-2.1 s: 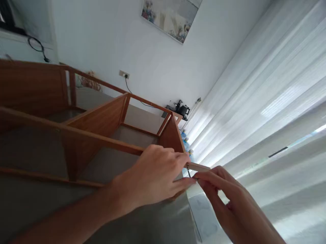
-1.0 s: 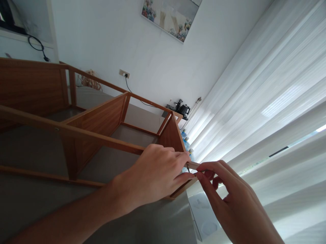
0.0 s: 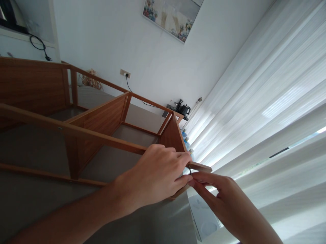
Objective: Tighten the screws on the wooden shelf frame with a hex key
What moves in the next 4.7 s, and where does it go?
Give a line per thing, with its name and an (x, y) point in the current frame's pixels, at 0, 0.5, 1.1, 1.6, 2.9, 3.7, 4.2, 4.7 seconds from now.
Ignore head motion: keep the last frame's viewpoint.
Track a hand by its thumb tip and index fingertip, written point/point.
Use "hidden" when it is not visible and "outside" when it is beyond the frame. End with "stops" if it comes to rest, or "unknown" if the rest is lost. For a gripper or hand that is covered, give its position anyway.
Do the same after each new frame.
left hand: (192, 176)/(190, 162) (194, 176)/(192, 161) (200, 180)/(192, 161) (194, 176)/(190, 161) (197, 176)/(190, 162) (197, 174)/(188, 163) (194, 174)/(188, 163) (192, 174)/(187, 161)
right hand: (191, 180)/(186, 188) (191, 181)/(187, 189) (201, 181)/(190, 176) (201, 179)/(192, 173) (202, 175)/(192, 166) (200, 176)/(192, 168) (202, 175)/(194, 168) (199, 178)/(193, 175)

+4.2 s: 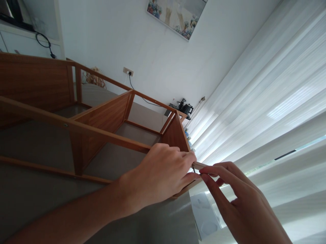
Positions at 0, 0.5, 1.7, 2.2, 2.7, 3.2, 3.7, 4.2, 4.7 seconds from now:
left hand: (199, 174)/(192, 163) (197, 174)/(191, 161) (198, 180)/(193, 165) (200, 177)/(191, 165) (199, 178)/(190, 165) (205, 182)/(191, 168) (201, 179)/(192, 164) stops
right hand: (207, 176)/(198, 168) (204, 179)/(197, 175) (195, 183)/(189, 187) (194, 183)/(190, 189) (194, 184)/(188, 188) (202, 185)/(192, 182) (205, 183)/(195, 176) (206, 181)/(195, 173) (204, 181)/(195, 173)

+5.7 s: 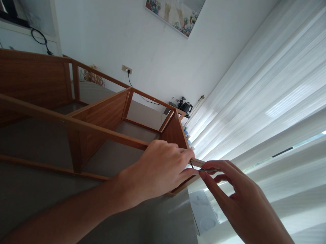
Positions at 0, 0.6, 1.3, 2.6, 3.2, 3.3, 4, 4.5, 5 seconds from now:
right hand: (204, 174)/(202, 169) (197, 178)/(193, 179) (192, 178)/(187, 183) (205, 178)/(196, 169) (205, 175)/(196, 166) (205, 174)/(196, 166) (200, 177)/(198, 176) (191, 176)/(184, 178) (195, 182)/(191, 183)

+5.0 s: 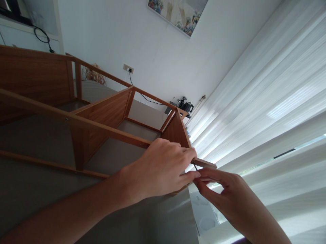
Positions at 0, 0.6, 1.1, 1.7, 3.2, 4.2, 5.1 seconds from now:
left hand: (199, 171)/(191, 160) (185, 159)/(192, 161) (203, 175)/(193, 160) (202, 171)/(191, 158) (201, 176)/(192, 160) (201, 173)/(193, 159) (201, 170)/(192, 159)
right hand: (197, 181)/(193, 183) (209, 176)/(198, 165) (208, 175)/(198, 164) (206, 174)/(205, 172) (197, 181)/(191, 188) (208, 178)/(198, 168) (207, 175)/(203, 171)

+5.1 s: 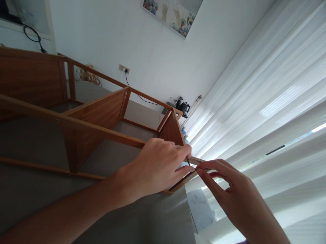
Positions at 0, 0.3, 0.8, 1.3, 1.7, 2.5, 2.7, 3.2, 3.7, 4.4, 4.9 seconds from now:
right hand: (200, 172)/(197, 169) (195, 175)/(191, 177) (189, 174)/(186, 182) (193, 177)/(187, 179) (204, 172)/(195, 168) (200, 172)/(191, 163) (200, 172)/(191, 162) (200, 170)/(197, 168) (194, 174)/(192, 177) (189, 175)/(185, 180) (198, 175)/(190, 168)

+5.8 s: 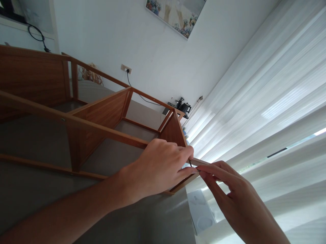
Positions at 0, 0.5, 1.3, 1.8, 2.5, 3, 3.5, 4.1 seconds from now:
left hand: (197, 169)/(187, 160) (196, 168)/(187, 161) (195, 168)/(188, 161) (195, 168)/(188, 161) (203, 182)/(192, 160) (199, 177)/(191, 161) (198, 176)/(188, 161) (198, 179)/(191, 162)
right hand: (204, 174)/(194, 165) (203, 172)/(194, 166) (191, 176)/(188, 181) (191, 175)/(188, 182) (198, 178)/(190, 172) (199, 178)/(191, 175) (203, 174)/(193, 173) (203, 175)/(193, 172)

